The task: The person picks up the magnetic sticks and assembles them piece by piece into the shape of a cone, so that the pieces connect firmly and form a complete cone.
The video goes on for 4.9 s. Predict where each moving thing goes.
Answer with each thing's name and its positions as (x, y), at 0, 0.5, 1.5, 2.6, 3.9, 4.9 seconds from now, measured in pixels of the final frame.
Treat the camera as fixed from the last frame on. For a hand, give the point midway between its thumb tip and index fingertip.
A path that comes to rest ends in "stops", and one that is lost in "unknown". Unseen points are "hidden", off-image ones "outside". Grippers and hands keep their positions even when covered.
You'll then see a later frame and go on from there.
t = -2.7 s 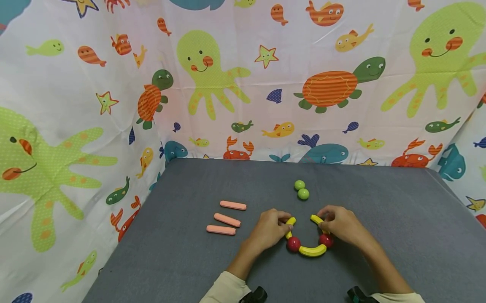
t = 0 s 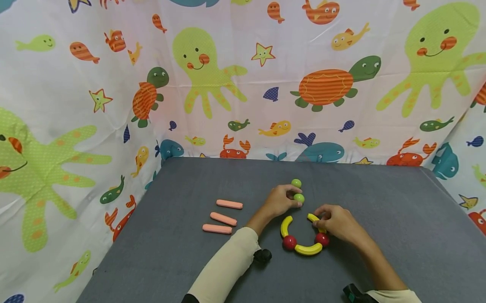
green magnetic ball: (298, 199) (299, 201) (298, 210) (301, 212) stops
left hand: (303, 197) (303, 198) (303, 209) (303, 212) (293, 216) (295, 215)

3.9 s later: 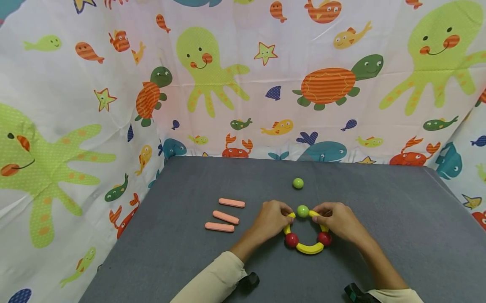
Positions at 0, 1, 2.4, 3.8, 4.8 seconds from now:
yellow curved magnetic stick: (288, 224) (289, 222) (298, 212) (307, 209) (305, 211)
yellow curved magnetic stick: (310, 249) (309, 248) (295, 240) (286, 225) (280, 220)
yellow curved magnetic stick: (320, 220) (320, 220) (325, 231) (317, 237) (306, 239)
red magnetic ball: (292, 240) (291, 237) (287, 223) (291, 209) (290, 208)
red magnetic ball: (324, 238) (324, 238) (316, 245) (299, 239) (287, 235)
green magnetic ball: (303, 211) (303, 212) (314, 215) (321, 220) (315, 225)
pink straight magnetic stick: (219, 227) (219, 227) hidden (240, 218) (275, 197)
left hand: (295, 215) (297, 214) (246, 214) (239, 217) (281, 204)

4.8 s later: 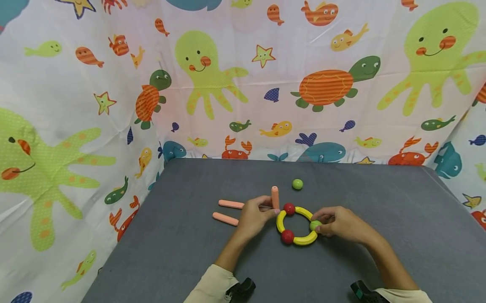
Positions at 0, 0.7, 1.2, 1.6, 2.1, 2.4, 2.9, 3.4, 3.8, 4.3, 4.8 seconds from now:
yellow curved magnetic stick: (305, 212) (304, 213) (304, 213) (306, 211) (314, 209) (317, 209) (316, 211) (315, 213) (314, 214) (314, 216) (312, 219)
yellow curved magnetic stick: (280, 221) (280, 223) (280, 222) (280, 219) (287, 211) (290, 210) (289, 209) (289, 207) stops
yellow curved magnetic stick: (306, 240) (304, 241) (305, 240) (305, 239) (309, 234) (311, 233) (305, 234) (301, 234) (296, 233) (290, 231) (286, 229)
red magnetic ball: (289, 209) (291, 210) (290, 210) (292, 208) (299, 204) (303, 203) (303, 204) (304, 205) (304, 205) (306, 207) (307, 209)
red magnetic ball: (287, 237) (285, 236) (286, 236) (286, 234) (291, 227) (293, 226) (288, 224) (286, 222) (283, 220) (280, 215) (279, 213)
green magnetic ball: (315, 226) (314, 227) (314, 227) (315, 226) (321, 224) (324, 224) (320, 228) (318, 230) (314, 231) (309, 234) (303, 235)
pink straight magnetic stick: (275, 199) (291, 198) (290, 198) (292, 196) (300, 192) (303, 191) (304, 192) (305, 193) (305, 193) (307, 194) (308, 196)
pink straight magnetic stick: (226, 219) (226, 219) (226, 219) (226, 219) (226, 219) (226, 219) (227, 220) (229, 223) (233, 214) (247, 207) (264, 202)
left hand: (280, 205) (294, 201) (291, 201) (276, 205) (250, 208) (235, 207) (228, 216) (230, 220) (233, 216) (249, 211) (267, 208)

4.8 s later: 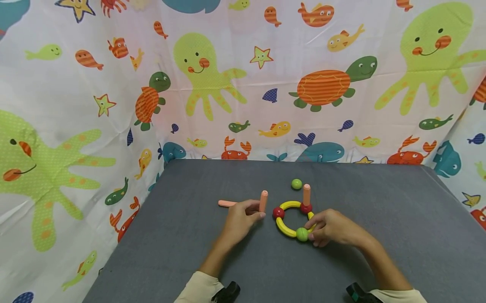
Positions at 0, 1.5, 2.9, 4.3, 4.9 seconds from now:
yellow curved magnetic stick: (311, 218) (310, 222) (308, 233) (283, 234) (280, 230)
yellow curved magnetic stick: (290, 204) (293, 204) (295, 207) (311, 221) (308, 218)
yellow curved magnetic stick: (285, 229) (283, 229) (280, 229) (290, 204) (289, 202)
red magnetic ball: (306, 209) (306, 210) (309, 216) (300, 236) (296, 235)
red magnetic ball: (278, 213) hidden (280, 212) (300, 208) (302, 208)
green magnetic ball: (302, 234) (299, 235) (293, 239) hidden hidden
pink straight magnetic stick: (307, 195) (306, 196) (310, 202) (305, 222) (299, 221)
pink straight magnetic stick: (263, 202) (281, 201) (284, 200) (301, 199) (303, 199)
left hand: (266, 208) (284, 204) (281, 209) (301, 205) (302, 205)
right hand: (307, 232) (304, 234) (311, 212) (302, 236) (296, 236)

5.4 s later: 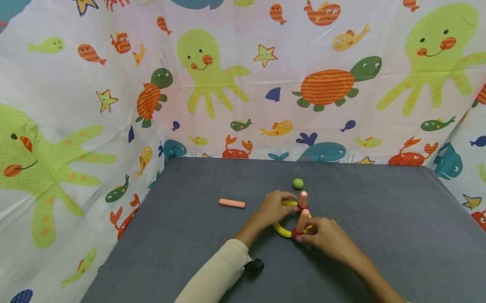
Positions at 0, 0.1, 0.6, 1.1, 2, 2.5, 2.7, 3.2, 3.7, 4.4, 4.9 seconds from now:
pink straight magnetic stick: (232, 203) (232, 203) (232, 203) (233, 203) (234, 204) (240, 198) (248, 196) (268, 197) (276, 201) stops
left hand: (299, 202) (295, 200) (268, 193) (252, 191) (235, 203) (240, 200) (249, 198) (270, 200) (278, 204) (281, 207) (280, 208)
right hand: (297, 236) (298, 236) (300, 236) (300, 237) (301, 236) (300, 236) (300, 236) (300, 236) (300, 236) (300, 236) (309, 212)

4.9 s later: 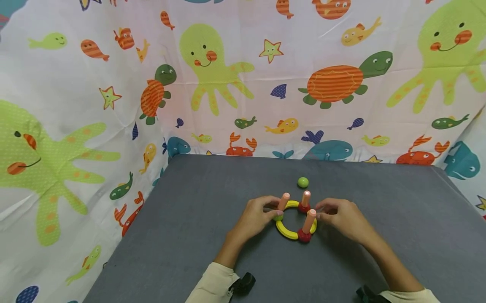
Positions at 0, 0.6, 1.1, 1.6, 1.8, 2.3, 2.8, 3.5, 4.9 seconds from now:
yellow curved magnetic stick: (314, 224) (314, 223) (311, 216) stops
green magnetic ball: (303, 182) (303, 182) (303, 182) (304, 186) (305, 187) (310, 190) (313, 189) (306, 190) (298, 195)
right hand: (315, 212) (310, 181) (305, 178) (304, 184) (305, 185) (309, 189) (313, 188) (307, 190) (299, 195)

